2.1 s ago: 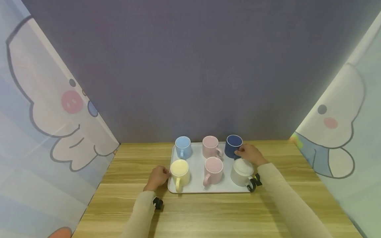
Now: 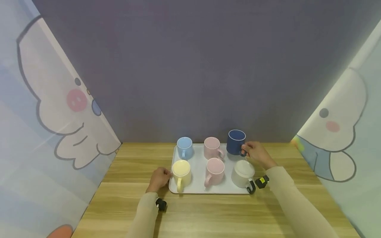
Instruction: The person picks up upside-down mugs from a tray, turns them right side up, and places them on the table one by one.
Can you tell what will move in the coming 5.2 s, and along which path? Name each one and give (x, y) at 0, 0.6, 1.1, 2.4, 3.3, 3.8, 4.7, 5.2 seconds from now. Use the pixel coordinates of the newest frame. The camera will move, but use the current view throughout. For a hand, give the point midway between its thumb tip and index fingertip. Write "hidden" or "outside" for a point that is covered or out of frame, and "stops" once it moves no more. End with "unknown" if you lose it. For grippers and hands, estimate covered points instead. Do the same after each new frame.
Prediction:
dark blue mug: (236, 142) (233, 139) (233, 136) (227, 140) (223, 139) (214, 142) (210, 142) (189, 137)
left hand: (168, 178) (168, 179) (168, 179) (168, 179) (183, 154) (206, 156) (204, 155) (184, 151)
right hand: (244, 150) (242, 147) (242, 146) (236, 151) (232, 151) (224, 156) (217, 159) (249, 156)

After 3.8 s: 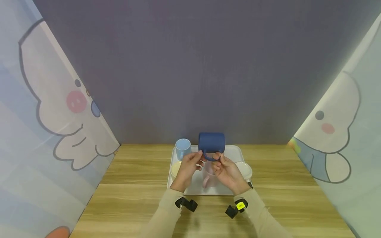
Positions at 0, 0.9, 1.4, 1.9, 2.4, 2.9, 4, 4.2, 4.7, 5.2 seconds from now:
dark blue mug: (212, 143) (208, 143) (187, 138) (166, 138) (162, 143) (162, 148) (163, 147) stops
left hand: (204, 157) (202, 156) (182, 151) (164, 150) (160, 154) (160, 158) (160, 156) (159, 156) (166, 152) (180, 158)
right hand: (222, 156) (215, 160) (247, 157) (253, 174) (253, 181) stops

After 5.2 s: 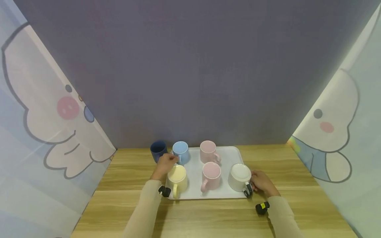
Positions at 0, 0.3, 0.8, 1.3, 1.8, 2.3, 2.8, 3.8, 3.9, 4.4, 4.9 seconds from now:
left hand: (177, 162) (178, 164) (175, 163) (173, 163) (169, 161) (169, 160) (169, 156) (168, 153) stops

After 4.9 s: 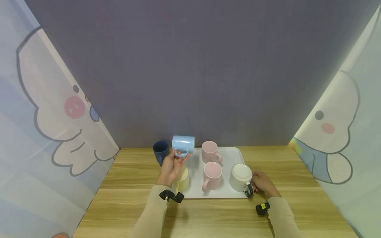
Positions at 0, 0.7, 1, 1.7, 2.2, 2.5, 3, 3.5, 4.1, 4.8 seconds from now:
light blue mug: (183, 145) (186, 146) (187, 146) (195, 145) (202, 146) (203, 147) (206, 145) (224, 140) (244, 141) (253, 147)
left hand: (172, 151) (174, 152) (175, 153) (186, 153) (192, 156) (194, 157) (199, 160) (183, 157) (166, 168) (166, 181)
right hand: (253, 182) (253, 182) (255, 174) (213, 160) (209, 160) (208, 158) (211, 158) (228, 155) (249, 155) (257, 158)

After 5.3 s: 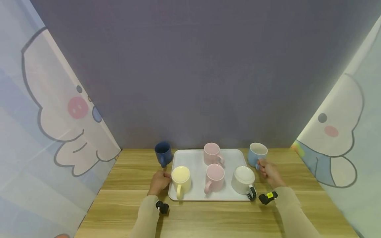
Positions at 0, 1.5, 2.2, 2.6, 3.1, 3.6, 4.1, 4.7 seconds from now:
white mug with black handle: (243, 180) (243, 180) (243, 180) (243, 180) (240, 175) (239, 175) (240, 169) (238, 162)
right hand: (262, 163) (263, 164) (261, 187) (255, 195) (251, 192) (251, 188) (253, 182) (250, 174)

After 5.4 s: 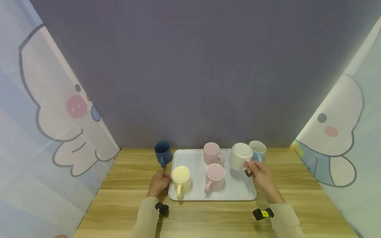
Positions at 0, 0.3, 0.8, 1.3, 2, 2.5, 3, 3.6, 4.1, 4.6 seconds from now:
white mug with black handle: (240, 157) (241, 157) (241, 155) (239, 153) (238, 150) (237, 149) (236, 149) (229, 149) (215, 150) (212, 150)
left hand: (168, 183) (168, 182) (168, 183) (168, 183) (168, 182) (168, 182) (168, 181) (176, 163) (209, 168) (208, 167)
right hand: (250, 167) (250, 166) (250, 165) (251, 164) (251, 163) (250, 163) (250, 163) (241, 162) (227, 164) (224, 166)

